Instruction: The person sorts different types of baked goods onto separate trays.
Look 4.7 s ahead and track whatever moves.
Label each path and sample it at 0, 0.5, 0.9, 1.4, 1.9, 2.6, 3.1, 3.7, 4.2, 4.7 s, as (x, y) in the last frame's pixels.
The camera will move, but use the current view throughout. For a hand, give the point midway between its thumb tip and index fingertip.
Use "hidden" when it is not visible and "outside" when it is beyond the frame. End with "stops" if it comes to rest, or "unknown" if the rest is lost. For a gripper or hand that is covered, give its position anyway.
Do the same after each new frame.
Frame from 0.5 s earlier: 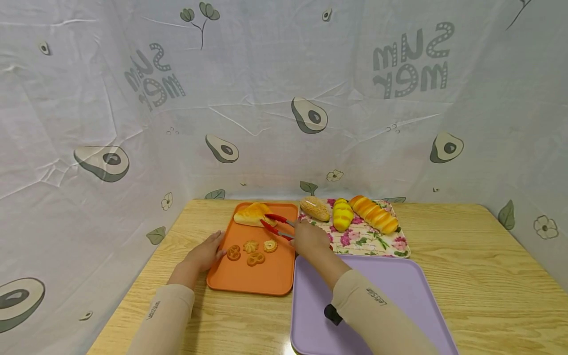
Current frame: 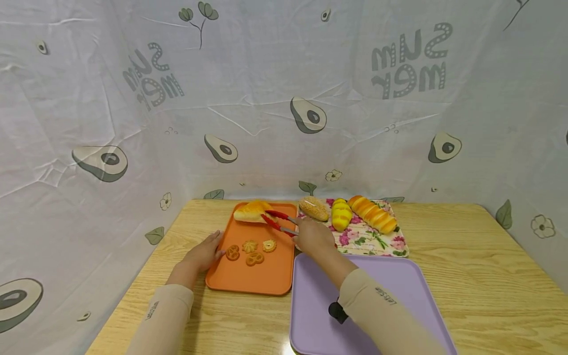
red-tipped metal tongs: (285, 224) (298, 210) (313, 208) (332, 218) (344, 233) (359, 249) (365, 256) (368, 250) (359, 238) (333, 230)
triangular bread: (254, 212) (265, 196) (278, 190) (295, 199) (305, 211) (314, 228) (320, 235) stops
right hand: (300, 231) (314, 219) (329, 217) (351, 227) (364, 243) (377, 259) (382, 266) (385, 259) (376, 247) (350, 236)

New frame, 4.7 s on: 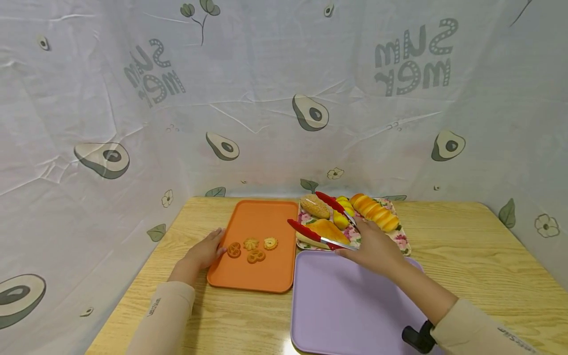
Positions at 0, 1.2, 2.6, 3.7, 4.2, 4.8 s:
red-tipped metal tongs: (335, 228) (295, 244) (293, 248) (303, 241) (324, 241) (353, 247)
round swirl cookie: (271, 243) (271, 243) (271, 243) (278, 231) (296, 229) (319, 234)
right hand: (352, 234) (311, 248) (308, 255) (323, 248) (343, 248) (371, 256)

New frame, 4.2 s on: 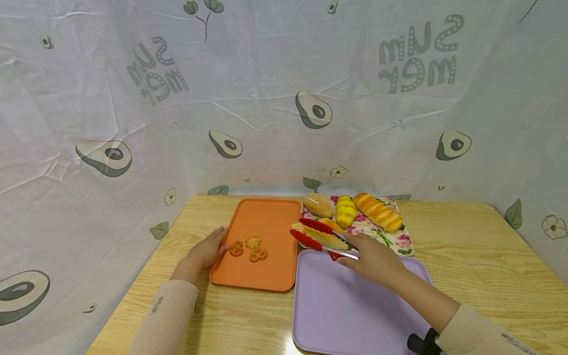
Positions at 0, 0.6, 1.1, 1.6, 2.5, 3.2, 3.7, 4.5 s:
red-tipped metal tongs: (327, 240) (356, 247) (381, 261) (388, 271) (394, 275) (386, 262) (355, 241) (311, 236)
round swirl cookie: (298, 228) (322, 233) (344, 246) (350, 259) (355, 268) stops
right hand: (346, 247) (374, 255) (399, 268) (406, 275) (414, 279) (404, 266) (374, 244) (330, 238)

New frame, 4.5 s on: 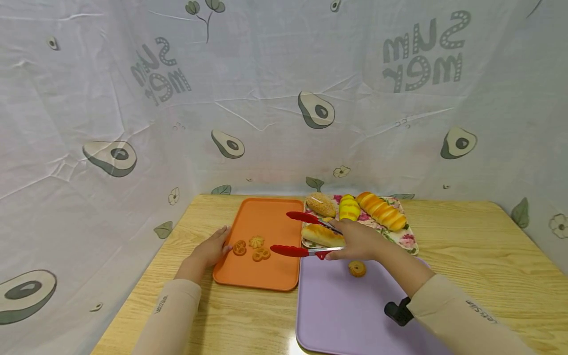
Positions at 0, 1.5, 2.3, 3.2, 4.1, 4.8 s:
red-tipped metal tongs: (313, 237) (290, 253) (292, 253) (297, 252) (324, 242) (358, 243)
pretzel-shaped cookie: (261, 253) (261, 253) (260, 254) (263, 254) (285, 242) (317, 241)
right hand: (332, 238) (307, 254) (309, 252) (314, 252) (343, 245) (378, 245)

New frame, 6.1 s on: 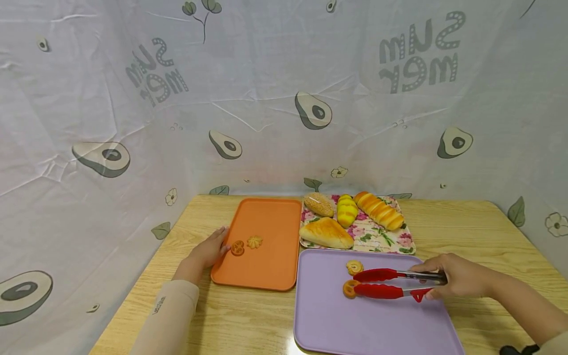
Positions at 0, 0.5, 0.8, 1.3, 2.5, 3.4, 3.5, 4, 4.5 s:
red-tipped metal tongs: (399, 283) (401, 287) (401, 283) (386, 271) (314, 229) (285, 238) (284, 239) (280, 244) (280, 244)
right hand: (422, 284) (422, 286) (422, 284) (407, 272) (331, 231) (301, 243) (300, 245) (296, 250) (296, 250)

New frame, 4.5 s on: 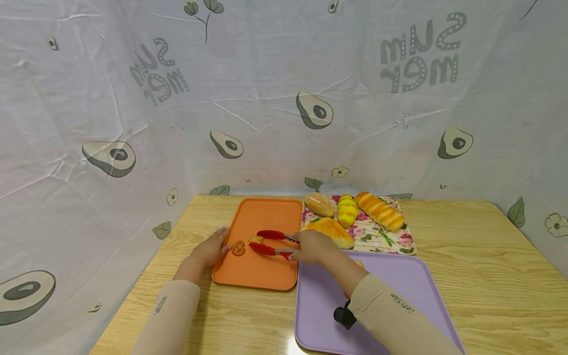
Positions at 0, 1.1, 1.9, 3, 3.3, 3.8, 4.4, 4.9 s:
red-tipped metal tongs: (280, 244) (295, 229) (331, 232) (372, 264) (373, 268) (373, 269) (366, 261) (341, 247)
flower-shaped cookie: (256, 241) (266, 225) (299, 225) (332, 260) (334, 264) stops
right hand: (296, 249) (312, 235) (349, 238) (392, 268) (393, 271) (393, 271) (385, 263) (359, 251)

